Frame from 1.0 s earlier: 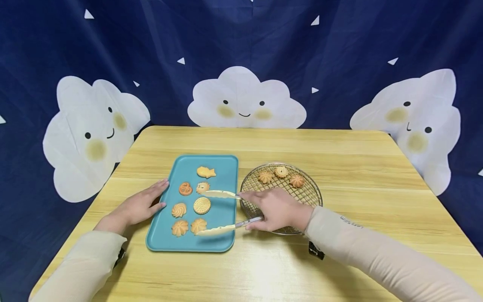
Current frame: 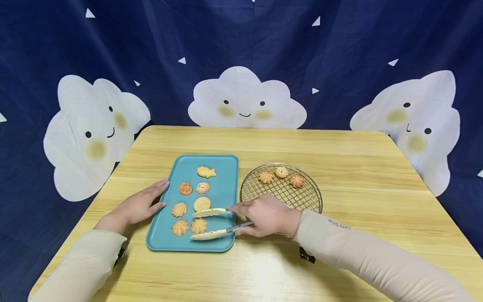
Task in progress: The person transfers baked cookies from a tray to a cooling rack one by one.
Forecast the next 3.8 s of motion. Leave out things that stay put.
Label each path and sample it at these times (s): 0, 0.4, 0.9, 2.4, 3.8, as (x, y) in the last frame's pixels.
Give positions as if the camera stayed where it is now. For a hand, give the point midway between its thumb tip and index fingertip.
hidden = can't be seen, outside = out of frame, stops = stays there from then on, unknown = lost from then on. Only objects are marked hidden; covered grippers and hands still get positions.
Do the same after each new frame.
metal tongs with cream tips: (227, 230) (227, 230) (228, 228) (272, 204) (315, 199)
flower-shaped swirl cookie: (199, 226) (199, 226) (199, 224) (243, 193) (285, 188)
right hand: (231, 222) (232, 222) (233, 221) (279, 201) (323, 196)

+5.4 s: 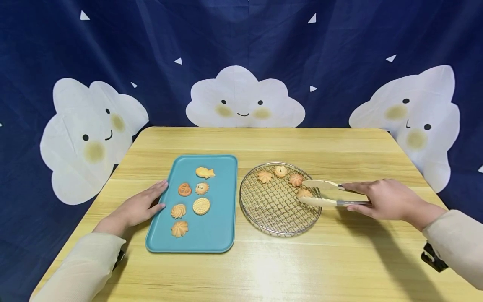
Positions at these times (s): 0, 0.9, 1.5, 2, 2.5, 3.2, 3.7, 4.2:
metal tongs with cream tips: (337, 202) (320, 198) (292, 194) (275, 192) (257, 194) (239, 204) (232, 208) (228, 212)
right hand: (345, 197) (331, 188) (303, 183) (286, 181) (267, 184) (247, 195) (239, 200) (234, 204)

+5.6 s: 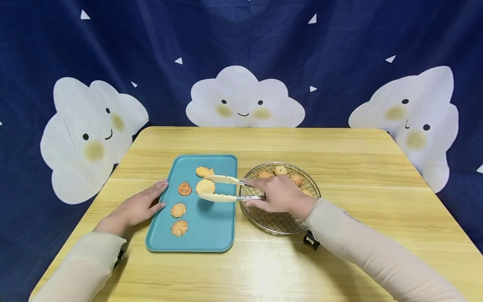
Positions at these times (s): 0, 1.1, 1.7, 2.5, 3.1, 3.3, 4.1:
metal tongs with cream tips: (236, 198) (274, 187) (290, 188) (306, 194) (307, 197) (307, 197) (290, 191)
round pale yellow biscuit: (205, 189) (246, 175) (262, 177) (278, 186) (279, 190) stops
right hand: (243, 193) (282, 184) (299, 184) (314, 190) (315, 193) (314, 191) (300, 181)

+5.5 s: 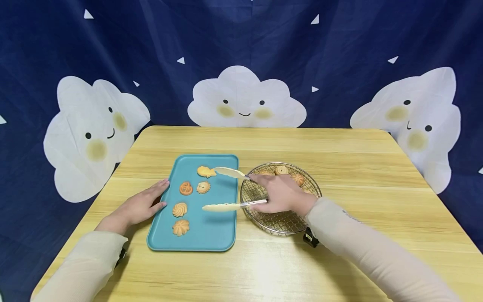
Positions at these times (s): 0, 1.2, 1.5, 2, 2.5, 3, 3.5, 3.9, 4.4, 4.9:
metal tongs with cream tips: (241, 205) (215, 225) (211, 227) (208, 228) (207, 226) (213, 220) (227, 210) (244, 207) (264, 205) (284, 203)
flower-shaped swirl cookie: (180, 227) (180, 227) (180, 227) (180, 227) (180, 227) (182, 218) (195, 205) (211, 199) (233, 195) (255, 192)
right hand: (248, 192) (220, 214) (215, 217) (212, 218) (212, 218) (218, 212) (234, 204) (249, 201) (273, 201) (294, 199)

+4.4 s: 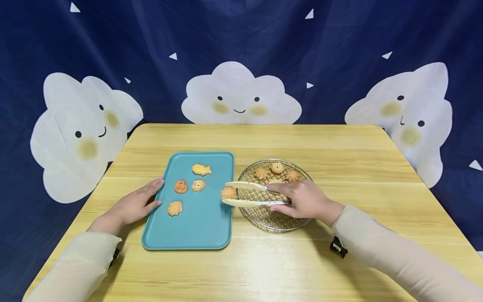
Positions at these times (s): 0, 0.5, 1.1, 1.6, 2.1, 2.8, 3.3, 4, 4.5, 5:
metal tongs with cream tips: (260, 203) (280, 200) (302, 203) (317, 204) (324, 207) (323, 206) (315, 205) (278, 201) (256, 198) (237, 195)
flower-shaped swirl cookie: (229, 194) (250, 190) (270, 194) (283, 199) (290, 205) stops
right hand: (269, 198) (290, 196) (310, 198) (324, 200) (330, 203) (331, 199) (321, 195) (287, 188) (264, 185) (245, 182)

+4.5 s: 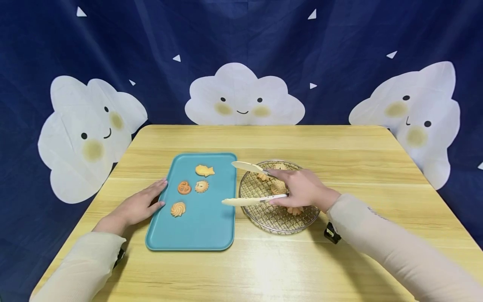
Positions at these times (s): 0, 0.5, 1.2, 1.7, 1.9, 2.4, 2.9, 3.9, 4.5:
metal tongs with cream tips: (259, 200) (239, 196) (222, 194) (220, 193) (220, 193) (221, 190) (224, 187) (256, 194) (278, 198)
small cookie with dark specks: (202, 186) (202, 186) (202, 186) (202, 186) (201, 186) (199, 180) (196, 177) (224, 186) (246, 192)
right hand: (267, 186) (248, 184) (229, 188) (226, 189) (227, 189) (227, 186) (230, 184) (265, 189) (285, 193)

